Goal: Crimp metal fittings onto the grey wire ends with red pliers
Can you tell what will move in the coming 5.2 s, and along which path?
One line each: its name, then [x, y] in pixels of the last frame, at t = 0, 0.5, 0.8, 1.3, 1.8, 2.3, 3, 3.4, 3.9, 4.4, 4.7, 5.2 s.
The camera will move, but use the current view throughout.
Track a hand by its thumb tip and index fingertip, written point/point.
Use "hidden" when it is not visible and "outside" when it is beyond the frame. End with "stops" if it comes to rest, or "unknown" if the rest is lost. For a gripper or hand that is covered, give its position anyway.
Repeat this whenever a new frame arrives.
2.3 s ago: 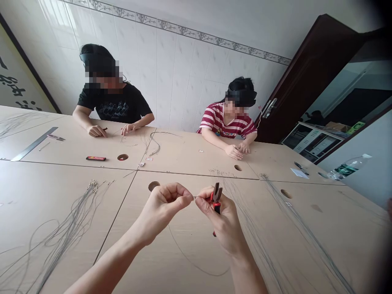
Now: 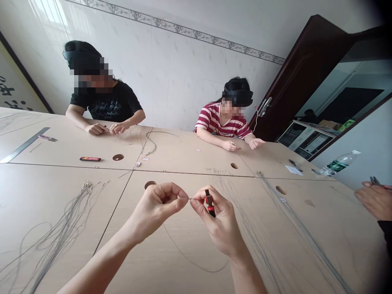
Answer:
red-handled pliers: [209, 204] [208, 204] [207, 204] [208, 203] [207, 203] [207, 204] [208, 203] [207, 203] [206, 203] [204, 202] [208, 201] [206, 195]
left hand: [189, 197]/[185, 205] [187, 198]/[184, 206] [186, 198]/[182, 206] [187, 198]/[184, 203] [187, 200]/[185, 205] [187, 200]/[187, 202] [189, 203]/[190, 205] [191, 202]/[189, 206] [190, 201]/[187, 205] [188, 199]/[187, 203] [188, 196]/[188, 205] [182, 184]/[187, 192]

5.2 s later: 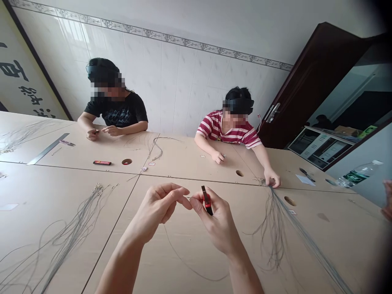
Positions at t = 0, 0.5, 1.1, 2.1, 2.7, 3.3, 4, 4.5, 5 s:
red-handled pliers: [207, 201] [205, 200] [209, 201] [206, 202] [209, 205] [208, 208] [206, 210] [204, 211] [204, 206]
thin grey wire: [192, 270] [193, 268] [200, 270] [192, 270] [192, 282] [190, 275] [191, 272] stops
left hand: [184, 189]/[189, 197] [186, 192]/[188, 195] [189, 193]/[190, 201] [188, 198]/[187, 206] [186, 201]/[190, 201] [183, 199]/[185, 209] [182, 199]/[182, 209] [186, 200]/[185, 209] [188, 199]/[186, 207]
right hand: [192, 198]/[195, 209] [191, 198]/[195, 209] [193, 199]/[196, 208] [191, 200]/[193, 213] [192, 202]/[193, 211] [193, 204]/[197, 212] [193, 206]/[195, 213] [192, 206]/[194, 213] [189, 204]/[194, 215]

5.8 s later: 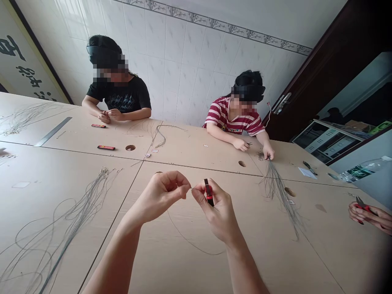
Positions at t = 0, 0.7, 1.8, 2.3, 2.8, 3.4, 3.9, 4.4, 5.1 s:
red-handled pliers: [209, 194] [208, 196] [212, 194] [232, 181] [227, 186] [224, 186] [222, 213] [238, 203] [218, 196]
thin grey wire: [193, 244] [194, 244] [194, 243] [177, 197] [181, 195] [188, 194] [180, 184] [182, 216] [186, 275]
right hand: [195, 190]/[198, 199] [196, 192]/[199, 200] [202, 190]/[203, 198] [217, 179]/[218, 185] [211, 183]/[215, 192] [211, 179]/[209, 188] [207, 200]/[205, 205] [220, 189]/[217, 195] [206, 186]/[204, 197]

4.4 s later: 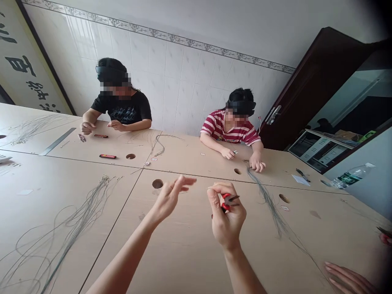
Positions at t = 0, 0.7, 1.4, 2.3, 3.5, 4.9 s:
red-handled pliers: [227, 203] [211, 199] [217, 207] [214, 199] [205, 197] [204, 198]
thin grey wire: [179, 216] [181, 270] hidden [190, 184] hidden hidden
right hand: [212, 191]/[209, 197] [200, 189]/[199, 200] [206, 196]/[203, 201] [201, 191]/[199, 199] [197, 190]/[195, 194] [196, 191]/[194, 193]

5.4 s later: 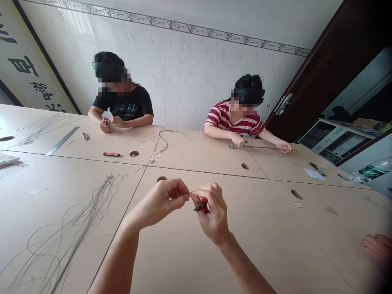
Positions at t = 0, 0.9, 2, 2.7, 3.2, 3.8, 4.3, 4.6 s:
red-handled pliers: [202, 206] [198, 207] [205, 198] [202, 192] stops
left hand: [187, 197]/[186, 201] [181, 198]/[181, 201] [175, 193]/[177, 196] [175, 190]/[175, 195] stops
right hand: [199, 196]/[193, 201] [194, 198]/[188, 201] [195, 192]/[192, 192] [212, 192]/[195, 180] [206, 196]/[203, 197] stops

